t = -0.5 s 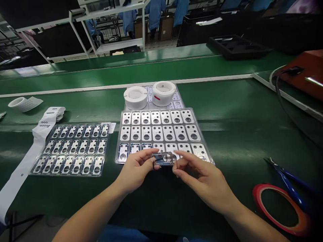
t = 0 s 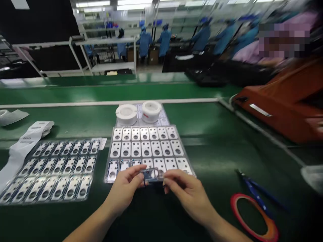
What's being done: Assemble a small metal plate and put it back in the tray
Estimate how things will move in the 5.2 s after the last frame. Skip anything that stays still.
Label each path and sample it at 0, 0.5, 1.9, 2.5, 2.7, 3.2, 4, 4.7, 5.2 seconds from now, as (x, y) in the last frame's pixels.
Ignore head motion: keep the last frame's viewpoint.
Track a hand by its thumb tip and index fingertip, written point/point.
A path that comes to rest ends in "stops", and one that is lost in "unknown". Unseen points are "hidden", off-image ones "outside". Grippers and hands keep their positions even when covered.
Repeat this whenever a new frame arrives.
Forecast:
left hand: (147, 173)/(147, 166) (141, 171)/(142, 164) (141, 182)/(150, 169) (145, 182)/(151, 168) (146, 182)/(151, 169) (147, 182)/(152, 169) (148, 180)/(152, 169) stops
right hand: (164, 179)/(161, 178) (158, 186)/(158, 172) unknown

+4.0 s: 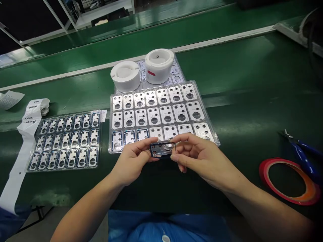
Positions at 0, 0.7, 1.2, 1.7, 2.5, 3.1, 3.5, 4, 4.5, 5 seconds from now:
small metal plate with dark adhesive border: (163, 149) (162, 149) (162, 149) (162, 150) (162, 149) (162, 150) (161, 145) (150, 134) (162, 146) (162, 150)
left hand: (155, 152)/(159, 139) (155, 152)/(160, 140) (155, 150)/(160, 140) (155, 150)/(160, 140) (156, 151)/(160, 141) (158, 151)/(160, 140) (156, 146)/(154, 133) (141, 146)/(146, 134) (151, 147)/(154, 138) (154, 151)/(157, 142)
right hand: (170, 155)/(170, 144) (169, 154)/(169, 144) (170, 155)/(169, 144) (169, 155)/(169, 145) (170, 153)/(170, 144) (172, 153)/(169, 144) (174, 155)/(168, 136) (173, 165)/(166, 141) (182, 151)/(177, 143) (175, 150)/(168, 146)

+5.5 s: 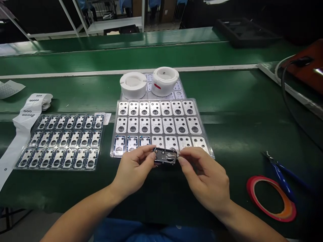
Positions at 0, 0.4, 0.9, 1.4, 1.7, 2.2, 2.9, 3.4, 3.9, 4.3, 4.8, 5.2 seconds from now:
left hand: (155, 155)/(158, 148) (152, 155)/(154, 147) (153, 157)/(158, 148) (153, 156)/(156, 147) (153, 156)/(158, 148) (158, 161)/(163, 152) (159, 160)/(162, 158) (160, 158)/(163, 156) (159, 158)/(163, 158) (157, 159)/(163, 158) stops
right hand: (182, 158)/(178, 155) (172, 158)/(167, 167) (174, 164)/(172, 171) (174, 173)/(171, 181) (177, 164)/(183, 158) (170, 161)/(166, 159) (168, 158)/(167, 163) (166, 159)/(164, 164) (168, 157)/(167, 159) (167, 158)/(168, 153) (168, 160)/(162, 158) (166, 158)/(162, 158)

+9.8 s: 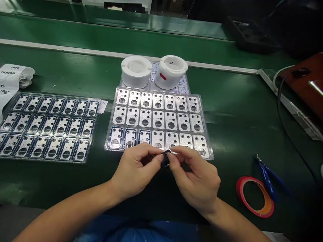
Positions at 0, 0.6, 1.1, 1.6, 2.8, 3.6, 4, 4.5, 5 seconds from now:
small metal plate with dark adhesive border: (166, 159) (166, 158) (167, 159) (166, 158) (166, 163) (166, 169) (166, 168) (169, 158) (169, 168)
left hand: (163, 157)/(166, 158) (162, 157)/(166, 158) (163, 157)/(167, 158) (161, 156)/(165, 156) (162, 154)/(159, 154) (164, 158)/(162, 157) (166, 156)/(163, 154) (172, 170)/(161, 183) (165, 160)/(157, 178)
right hand: (171, 155)/(170, 151) (172, 154)/(169, 152) (170, 153)/(166, 156) (173, 153)/(169, 159) (175, 154)/(168, 161) (169, 158)/(179, 178) (169, 159)/(174, 177) (174, 158)/(176, 176) (179, 162)/(178, 173)

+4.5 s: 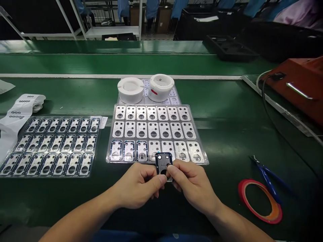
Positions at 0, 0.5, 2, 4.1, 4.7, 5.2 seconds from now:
small metal plate with dark adhesive border: (164, 166) (165, 175) (165, 181) (158, 170) (182, 145) (156, 149)
left hand: (168, 177)/(160, 191) (160, 168)/(155, 185) (164, 171)/(156, 187) (152, 174)/(151, 184) (173, 194)/(165, 196) (169, 190)/(162, 194)
right hand: (169, 166)/(172, 183) (173, 168)/(173, 179) (169, 164)/(175, 179) (163, 175)/(167, 179) (192, 142)/(190, 134) (158, 142)/(155, 140)

